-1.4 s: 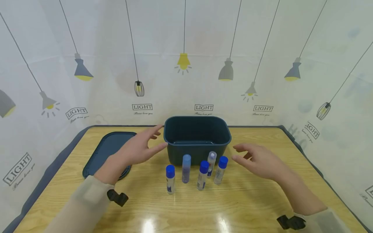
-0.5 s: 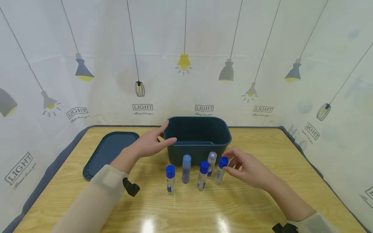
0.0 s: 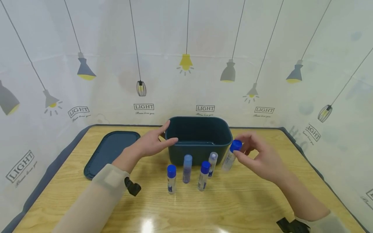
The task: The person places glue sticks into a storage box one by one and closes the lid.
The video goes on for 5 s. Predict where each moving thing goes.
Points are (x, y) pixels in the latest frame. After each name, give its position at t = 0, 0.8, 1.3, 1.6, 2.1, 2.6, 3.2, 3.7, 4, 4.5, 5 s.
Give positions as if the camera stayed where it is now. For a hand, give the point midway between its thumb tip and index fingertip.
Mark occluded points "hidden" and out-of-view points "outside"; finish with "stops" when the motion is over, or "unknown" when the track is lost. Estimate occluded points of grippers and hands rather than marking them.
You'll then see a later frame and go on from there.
clear glue stick with blue cap: (232, 155) (222, 124) (201, 122) (194, 126) (189, 131) (184, 134) stops
right hand: (233, 146) (224, 112) (203, 111) (195, 116) (189, 122) (186, 125) (184, 124) (202, 126) (213, 139) (213, 155) (213, 157)

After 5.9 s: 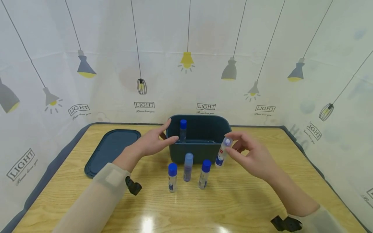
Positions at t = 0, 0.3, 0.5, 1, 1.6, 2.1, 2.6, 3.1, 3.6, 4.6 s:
white glue stick with clear cap: (223, 152) (222, 142) (218, 133) (209, 126) (199, 129) (195, 131) stops
right hand: (224, 143) (223, 133) (220, 124) (210, 116) (199, 119) (196, 122) (196, 123) (195, 123) (200, 117) (218, 144)

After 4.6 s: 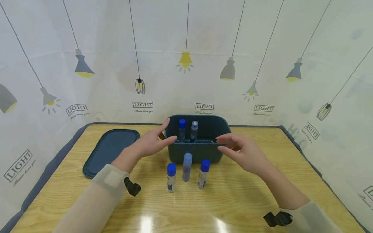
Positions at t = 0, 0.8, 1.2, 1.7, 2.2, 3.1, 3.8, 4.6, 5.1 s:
clear glue stick with blue cap: (203, 174) (203, 174) (203, 174) (210, 164) (220, 137) (212, 126) (207, 129) stops
right hand: (216, 144) (206, 164) (204, 164) (212, 155) (223, 126) (213, 116) (208, 122) stops

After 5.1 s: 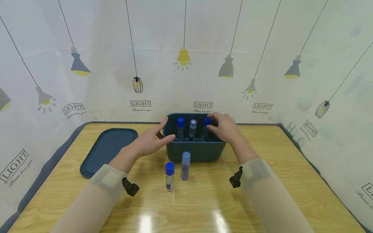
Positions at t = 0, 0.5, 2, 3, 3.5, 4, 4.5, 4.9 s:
purple glue stick with light blue cap: (185, 166) (185, 166) (185, 166) (200, 142) (202, 125) (195, 128) (187, 128) (184, 131)
right hand: (207, 121) (210, 113) (186, 155) (205, 131) (208, 117) (197, 120) (187, 121) (184, 124)

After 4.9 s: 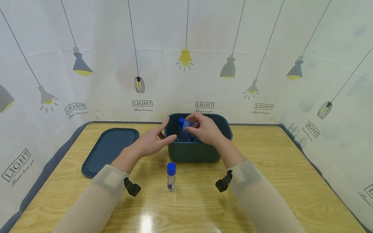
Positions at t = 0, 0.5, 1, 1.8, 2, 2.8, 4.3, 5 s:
clear glue stick with blue cap: (171, 177) (171, 177) (171, 177) (171, 177) (171, 177) (171, 177) (178, 175) (209, 135)
right hand: (186, 124) (185, 129) (185, 128) (187, 124) (188, 121) (178, 137) (178, 165) (212, 126)

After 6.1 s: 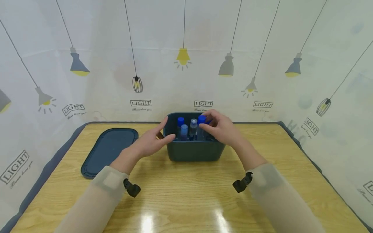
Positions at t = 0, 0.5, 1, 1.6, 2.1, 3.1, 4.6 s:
clear glue stick with blue cap: (200, 128) (197, 133) stops
left hand: (173, 125) (173, 125) (173, 125) (173, 125) (173, 125) (173, 125) (166, 122)
right hand: (200, 121) (197, 128) (196, 130) (196, 128) (196, 127) (208, 115) (224, 129)

